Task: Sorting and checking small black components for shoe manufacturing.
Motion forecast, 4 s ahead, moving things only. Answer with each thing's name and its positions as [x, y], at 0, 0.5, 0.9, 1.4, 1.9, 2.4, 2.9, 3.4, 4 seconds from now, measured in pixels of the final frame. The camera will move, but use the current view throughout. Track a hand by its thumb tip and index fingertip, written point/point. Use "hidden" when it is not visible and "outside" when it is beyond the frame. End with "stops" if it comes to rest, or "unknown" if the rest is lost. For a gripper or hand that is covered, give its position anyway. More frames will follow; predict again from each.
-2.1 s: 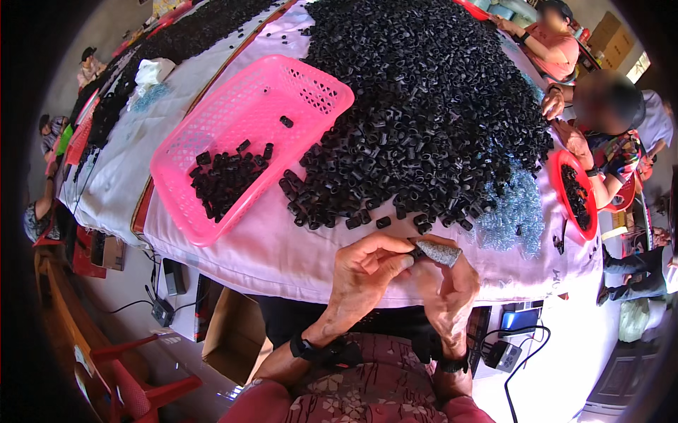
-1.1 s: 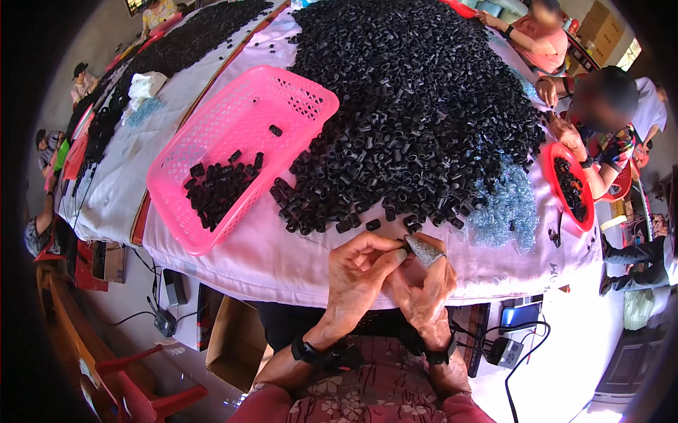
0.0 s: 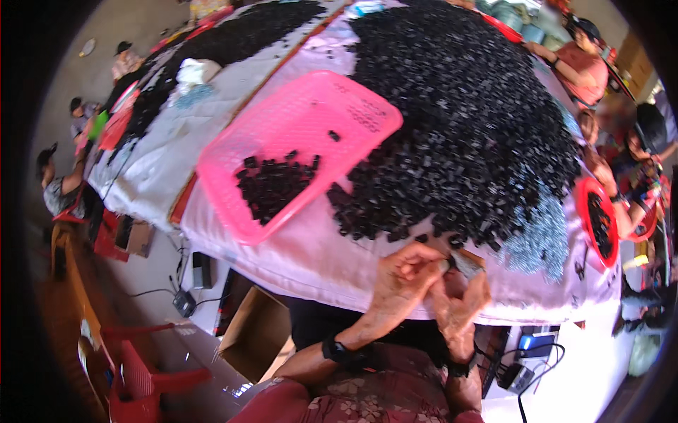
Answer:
small black plastic tube piece: hidden hidden [415, 265] [415, 265] [415, 265] [425, 266] [439, 263] [443, 262] [448, 271]
left hand: [440, 267]/[441, 262] [445, 280]/[447, 267] [280, 190]/[277, 178] [380, 247]/[389, 232] [407, 255]/[413, 245] [405, 259]/[415, 246] [419, 273]/[430, 262] [423, 270]/[433, 258] [430, 279]/[435, 268]
right hand: [431, 272]/[455, 257] [437, 289]/[464, 262] [474, 269]/[484, 255] [484, 267]/[486, 259] [478, 269]/[482, 262] [509, 272]/[512, 264] [503, 270]/[507, 260] [483, 274]/[484, 265] [455, 279]/[460, 264]

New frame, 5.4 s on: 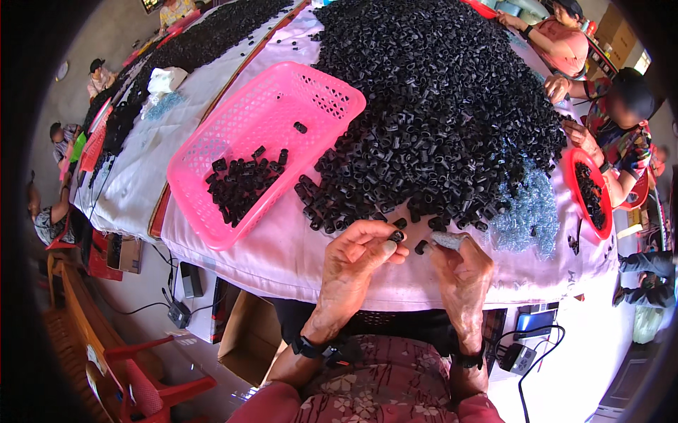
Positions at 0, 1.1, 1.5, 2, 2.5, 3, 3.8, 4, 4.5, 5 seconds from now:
small black plastic tube piece: [396, 237] [359, 223] [361, 223] [347, 228] [354, 227] [362, 226] [421, 248] stops
left hand: [389, 246]/[393, 232] [358, 232]/[361, 218] [360, 232]/[364, 217] [361, 233]/[365, 218] [362, 233]/[366, 218] [363, 234]/[367, 213] [411, 253]/[414, 241] [412, 253]/[415, 242] [415, 256]/[416, 243] [417, 258]/[419, 244]
right hand: [437, 251]/[442, 243] [436, 233]/[429, 212] [416, 222]/[398, 192] [449, 236]/[442, 219] [421, 232]/[424, 232] [417, 239]/[419, 241] [443, 252]/[450, 241] [440, 250]/[446, 235] [436, 250]/[441, 237] [434, 254]/[441, 238]

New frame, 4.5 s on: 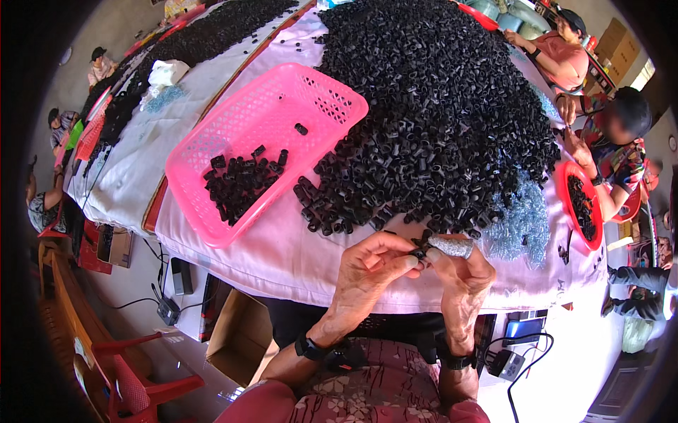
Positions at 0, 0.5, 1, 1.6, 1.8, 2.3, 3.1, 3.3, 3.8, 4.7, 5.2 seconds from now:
right hand: [431, 255]/[436, 243] [429, 259]/[436, 244] [428, 259]/[433, 242] [409, 270]/[428, 243] [405, 266]/[428, 247] [406, 266]/[430, 256] [405, 270]/[428, 258] [406, 269]/[429, 256] [411, 266]/[427, 252] [412, 262]/[430, 262] [412, 277]/[437, 248]

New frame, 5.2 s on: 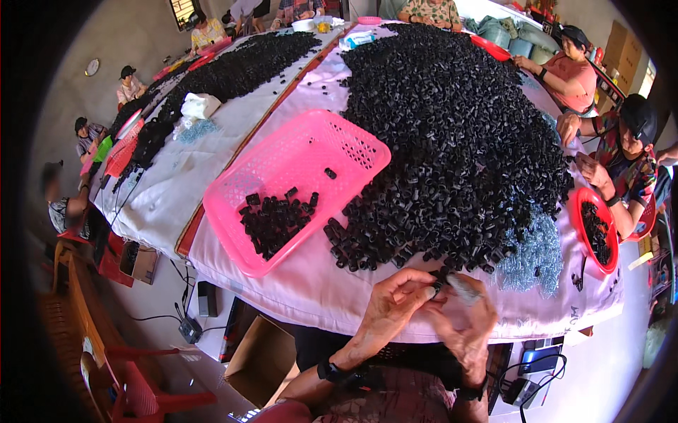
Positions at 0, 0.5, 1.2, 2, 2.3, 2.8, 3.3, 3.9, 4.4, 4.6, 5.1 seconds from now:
tiny black plastic scraps: hidden hidden hidden hidden hidden hidden [426, 235] [420, 234] [416, 233] [428, 249] [434, 265]
left hand: [431, 292]/[435, 284] [295, 212]/[290, 203] [411, 240]/[419, 226] [388, 248]/[402, 237] [381, 249]/[392, 238] [394, 244]/[394, 246] [418, 234]/[424, 229] [412, 240]/[417, 236] [413, 238]/[413, 234] [424, 245]/[421, 244] [428, 271]/[430, 266]
right hand: [430, 308]/[454, 281] [491, 279]/[494, 275] [482, 283]/[485, 281] [482, 285]/[483, 280] [483, 286]/[484, 280] [481, 286]/[482, 280] [481, 286]/[482, 279] [481, 286]/[482, 280] [480, 285]/[481, 280] [480, 288]/[483, 281] [448, 295]/[460, 279]

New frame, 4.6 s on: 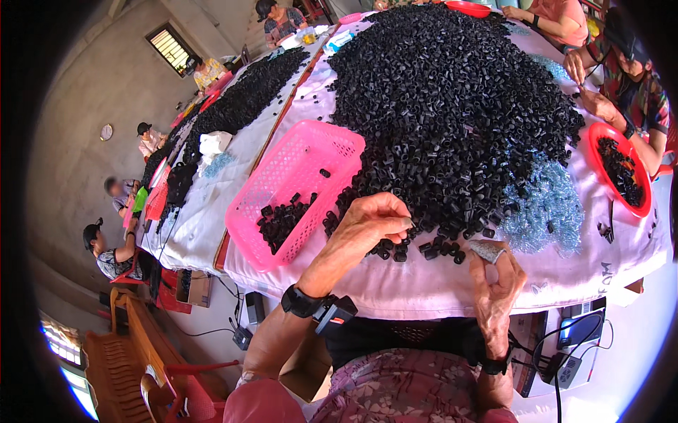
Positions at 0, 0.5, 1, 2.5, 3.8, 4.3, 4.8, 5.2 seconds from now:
tiny black plastic scraps: [413, 225] [422, 241] [439, 256] [487, 267] [446, 279] [456, 277] [475, 275] [522, 272]
left hand: [408, 223]/[406, 221] [417, 247]/[418, 242] [430, 256]/[432, 251] [395, 218]/[402, 219] [434, 289]/[436, 273] [447, 284]/[451, 275] [465, 280]/[475, 271] [504, 284]/[512, 266]
right hand: [477, 257]/[478, 249] [438, 268]/[447, 250] [440, 267]/[448, 252] [497, 272]/[500, 262] [449, 288]/[453, 274] [460, 283]/[462, 267] [480, 281]/[479, 270] [532, 278]/[532, 268]

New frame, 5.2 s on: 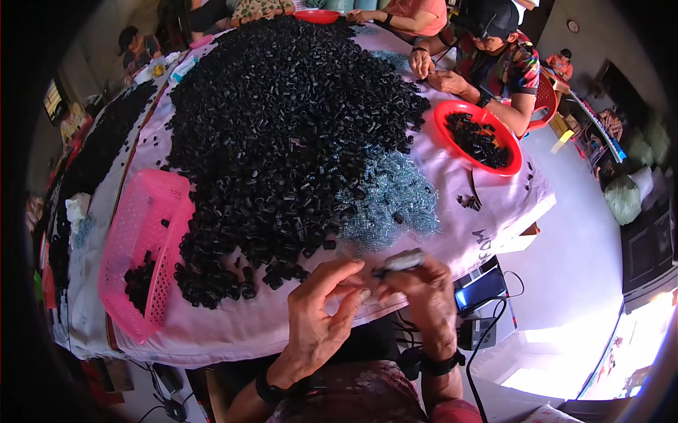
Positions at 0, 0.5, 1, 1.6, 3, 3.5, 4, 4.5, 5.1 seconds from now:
tiny black plastic scraps: [378, 273] [485, 203] hidden hidden hidden hidden hidden hidden hidden
left hand: [362, 290]/[362, 272] [305, 311]/[309, 300] [262, 315]/[260, 306] [222, 303]/[213, 294] [311, 299]/[312, 291] [322, 300]/[324, 291] [279, 316]/[280, 308] [250, 312]/[230, 297] [246, 306]/[186, 267]
right hand: [391, 275]/[388, 266] [493, 201]/[496, 194] [496, 210]/[496, 195] [326, 287]/[323, 279] [332, 294]/[331, 284] [481, 220]/[485, 210] [489, 207]/[491, 201] [330, 286]/[334, 271] [324, 294]/[326, 272]

